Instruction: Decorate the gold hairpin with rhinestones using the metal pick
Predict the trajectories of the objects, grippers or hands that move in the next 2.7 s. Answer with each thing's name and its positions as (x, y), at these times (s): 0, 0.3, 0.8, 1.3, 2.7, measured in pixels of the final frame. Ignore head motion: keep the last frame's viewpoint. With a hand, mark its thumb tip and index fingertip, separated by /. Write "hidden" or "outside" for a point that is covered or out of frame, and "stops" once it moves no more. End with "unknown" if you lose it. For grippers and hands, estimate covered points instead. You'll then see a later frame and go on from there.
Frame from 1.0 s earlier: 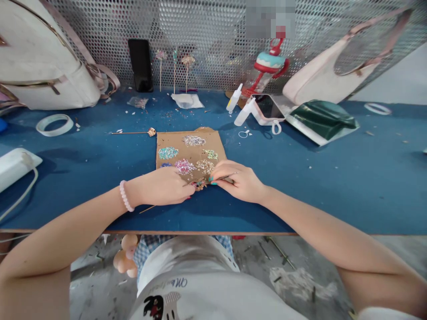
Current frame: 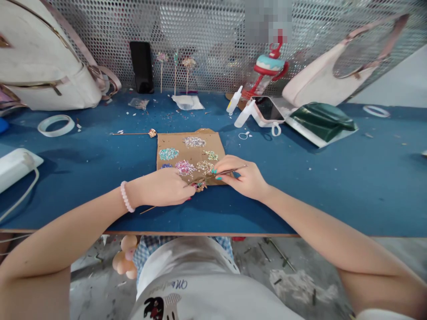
thin metal pick: (228, 171) (231, 162) (228, 163) (229, 164) (218, 171)
left hand: (190, 193)/(181, 196) (189, 193)/(181, 195) (191, 197)/(181, 196) (195, 201)/(179, 199) (192, 210)/(186, 199)
right hand: (216, 175)/(216, 176) (218, 167)/(217, 168) (216, 168)/(215, 170) (216, 168)/(216, 169) (212, 168)/(203, 167)

